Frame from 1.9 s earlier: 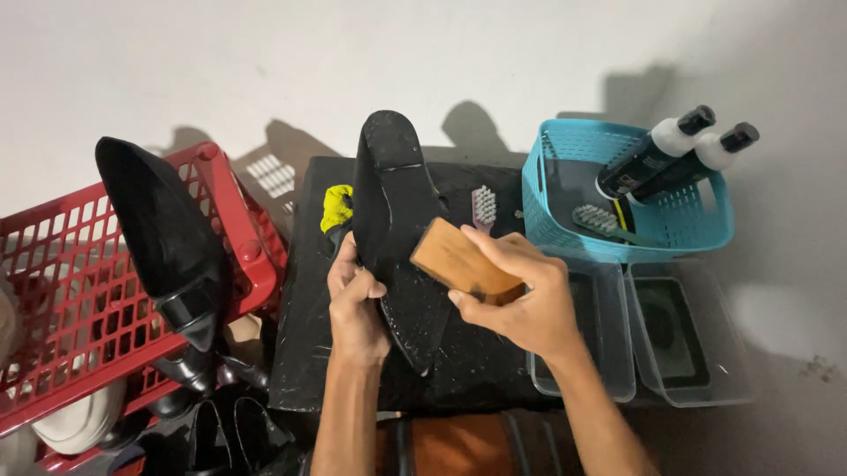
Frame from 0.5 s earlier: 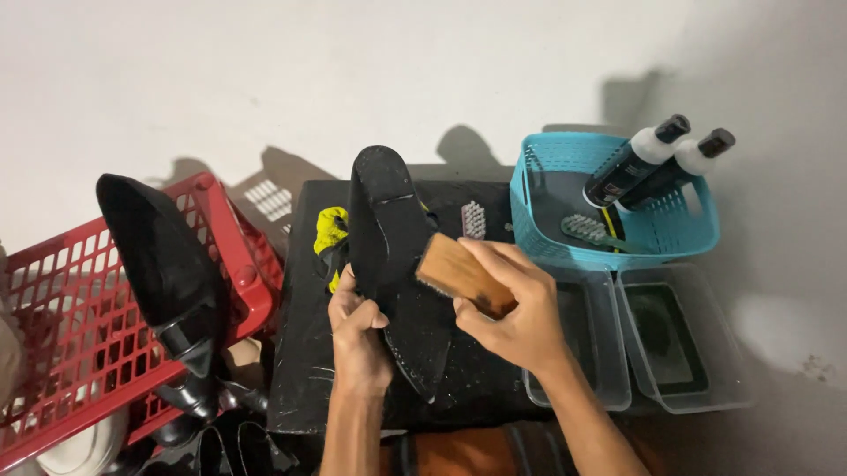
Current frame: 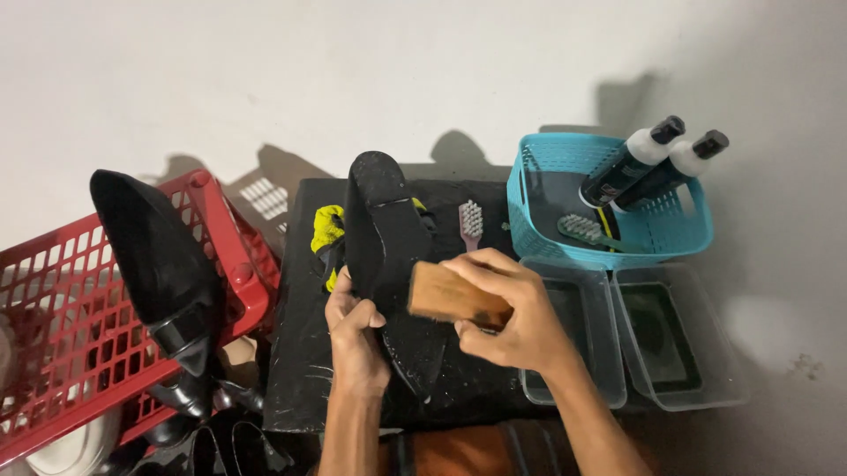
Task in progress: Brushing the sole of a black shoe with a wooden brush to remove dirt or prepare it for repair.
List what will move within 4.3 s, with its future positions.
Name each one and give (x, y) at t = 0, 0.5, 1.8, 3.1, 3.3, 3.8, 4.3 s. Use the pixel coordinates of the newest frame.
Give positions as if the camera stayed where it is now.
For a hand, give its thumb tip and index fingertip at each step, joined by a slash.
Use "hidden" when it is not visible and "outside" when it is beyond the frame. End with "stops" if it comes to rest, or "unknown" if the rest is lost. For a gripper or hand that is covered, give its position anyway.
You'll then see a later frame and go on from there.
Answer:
black pointed shoe: (393, 271) (389, 267) (403, 275) (365, 258) (362, 259) (357, 256) (364, 252)
wooden brush: (458, 296) (450, 289) (464, 277) (427, 305) (429, 325) (437, 327) (415, 329)
left hand: (385, 320)/(377, 271) (384, 322)/(377, 271) (395, 318)/(387, 278) (370, 276)/(350, 268) (365, 276)/(347, 266) (356, 279)/(337, 254) (364, 277)/(348, 257)
right hand: (463, 322)/(439, 264) (441, 315)/(441, 253) (457, 299)/(458, 243) (418, 328)/(422, 265) (421, 350)/(409, 286) (436, 361)/(418, 295) (410, 357)/(400, 292)

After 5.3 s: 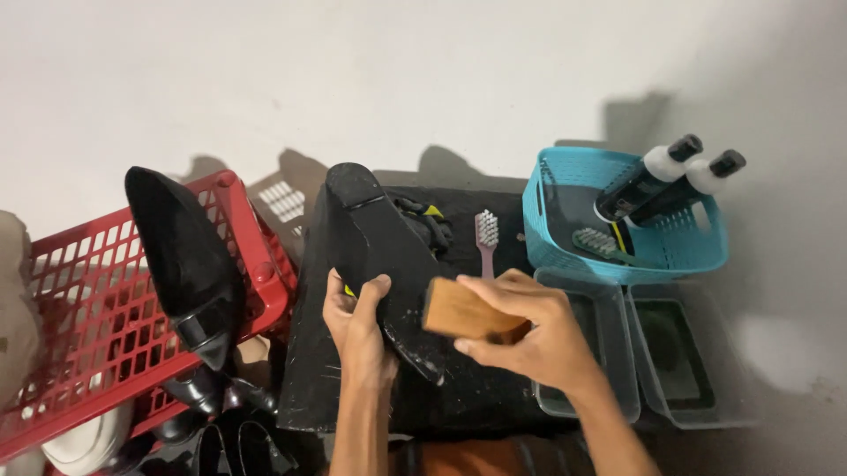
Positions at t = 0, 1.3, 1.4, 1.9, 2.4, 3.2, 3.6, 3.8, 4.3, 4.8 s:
black pointed shoe: (384, 268) (384, 271) (383, 271) (390, 282) (407, 290) (425, 285) (429, 285) (433, 289) (429, 287) (421, 282)
wooden brush: (475, 313) (458, 299) (456, 304) (443, 260) (426, 214) (467, 188) (466, 194) (460, 203) (472, 195) (451, 205)
left hand: (388, 278)/(366, 268) (390, 309)/(370, 271) (392, 310)/(373, 276) (406, 317)/(390, 263) (420, 324)/(412, 282) (425, 326)/(419, 288) (428, 326)/(423, 291) (430, 325)/(427, 284) (425, 327)/(424, 285) (414, 321)/(411, 266)
right hand: (458, 344)/(460, 278) (444, 325)/(449, 266) (444, 329)/(451, 268) (436, 280)/(447, 229) (421, 239)/(430, 192) (465, 217)/(476, 179) (468, 228)/(476, 187) (463, 239)/(470, 196) (472, 230)/(481, 190) (451, 241)/(460, 197)

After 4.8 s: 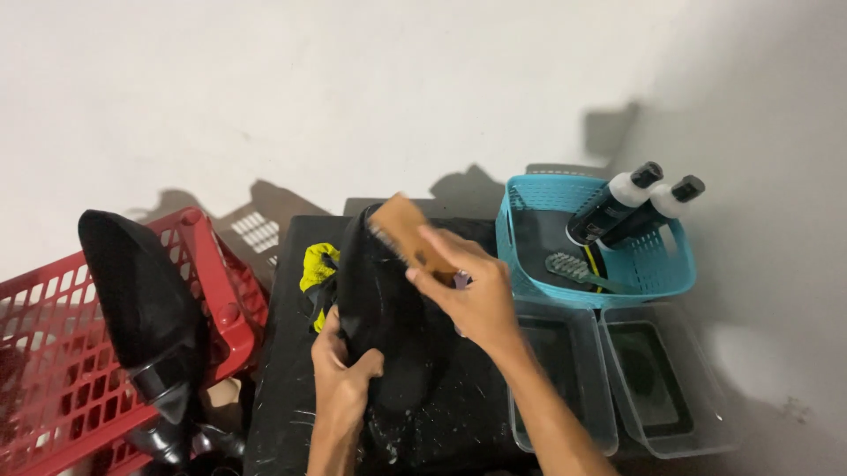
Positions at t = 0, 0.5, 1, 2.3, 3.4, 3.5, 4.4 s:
black pointed shoe: (388, 317) (379, 317) (382, 315) (424, 313) (384, 301) (385, 299) (378, 295)
wooden brush: (414, 239) (402, 247) (431, 239) (456, 232) (418, 243) (424, 242) (418, 250)
left hand: (381, 359)/(377, 301) (382, 357)/(374, 308) (384, 357)/(378, 310) (433, 356)/(424, 331) (405, 338)/(382, 337) (408, 340)/(385, 340) (403, 326)/(379, 336)
right hand: (415, 275)/(423, 231) (400, 284)/(410, 236) (421, 260)/(441, 225) (460, 255)/(469, 219) (422, 268)/(434, 224) (425, 264)/(438, 225) (424, 272)/(425, 235)

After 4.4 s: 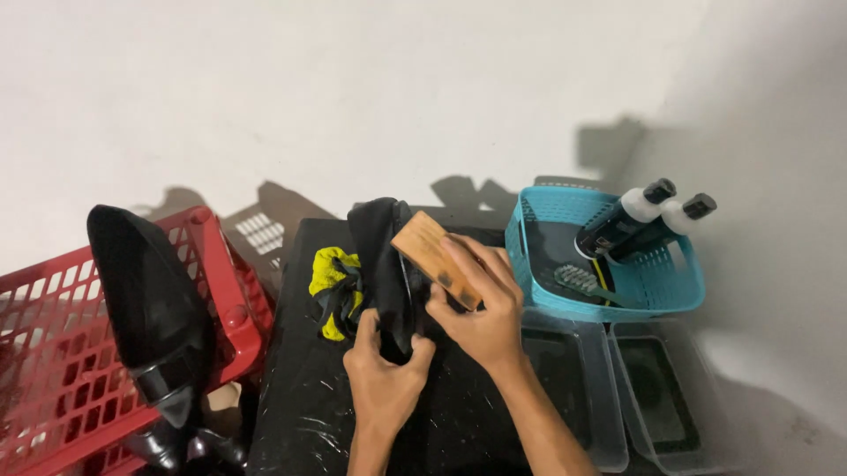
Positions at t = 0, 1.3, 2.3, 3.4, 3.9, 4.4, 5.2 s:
black pointed shoe: (393, 301) (395, 315) (386, 313) (392, 343) (396, 365) (394, 368) (387, 343)
wooden brush: (438, 258) (447, 284) (444, 265) (456, 271) (475, 261) (471, 271) (457, 339)
left hand: (417, 334)/(394, 344) (403, 355)/(382, 324) (401, 349)/(373, 327) (377, 339)/(372, 317) (373, 341)/(372, 327) (378, 337)/(386, 337) (382, 337)/(376, 318)
right hand: (442, 279)/(447, 243) (445, 315)/(442, 260) (436, 290)/(443, 242) (453, 278)/(464, 239) (464, 267)/(471, 227) (465, 278)/(465, 243) (454, 361)/(448, 311)

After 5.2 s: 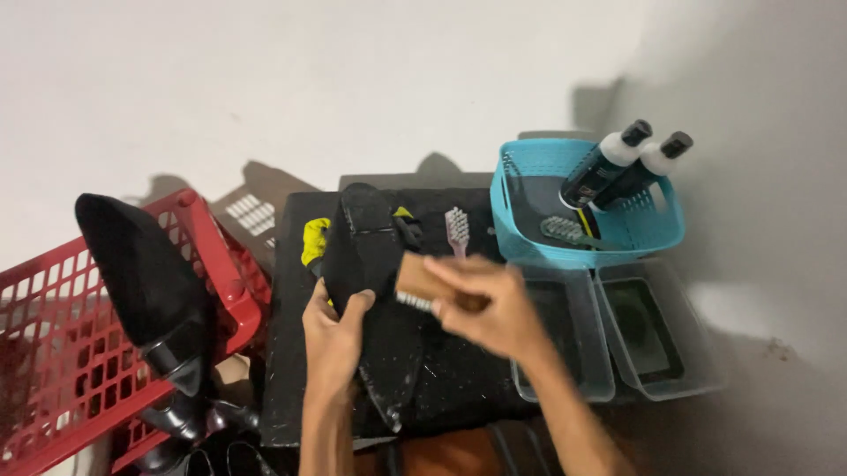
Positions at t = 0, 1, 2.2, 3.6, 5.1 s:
black pointed shoe: (375, 297) (355, 269) (345, 262) (363, 261) (408, 270)
wooden brush: (439, 287) (422, 290) (428, 286) (431, 302) (464, 254)
left hand: (368, 293)/(362, 276) (339, 271)/(343, 291) (327, 282)/(315, 243) (373, 259)/(353, 251) (403, 267)/(395, 246)
right hand: (438, 308)/(429, 262) (414, 312)/(417, 259) (419, 311)/(422, 259) (422, 338)/(411, 271) (450, 275)/(468, 221)

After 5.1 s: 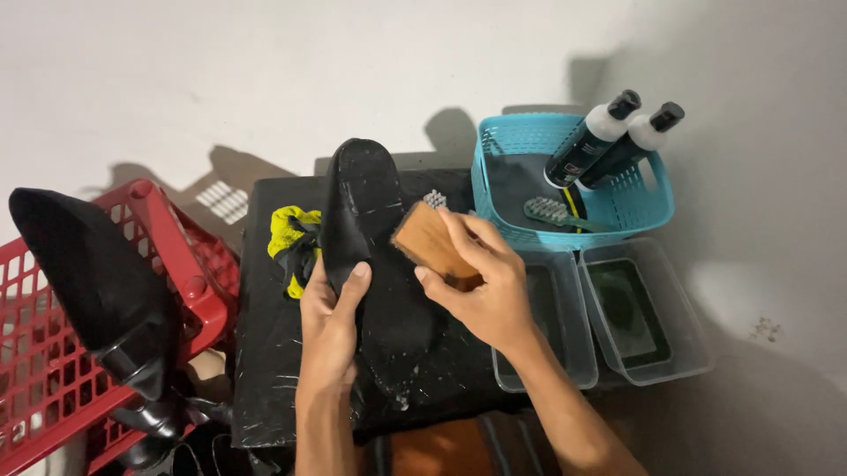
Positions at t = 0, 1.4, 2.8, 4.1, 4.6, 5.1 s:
black pointed shoe: (377, 264) (393, 289) (318, 254) (360, 251) (351, 258) (327, 244)
wooden brush: (437, 246) (428, 189) (386, 288) (410, 258) (404, 255) (382, 270)
left hand: (370, 262)/(363, 238) (410, 300)/(391, 254) (319, 261)/(315, 256) (371, 251)/(381, 246) (309, 254)/(384, 244) (277, 232)/(371, 236)
right hand: (423, 269)/(440, 210) (412, 209)/(429, 166) (374, 313)/(367, 250) (388, 282)/(410, 224) (385, 282)/(395, 227) (370, 301)/(367, 240)

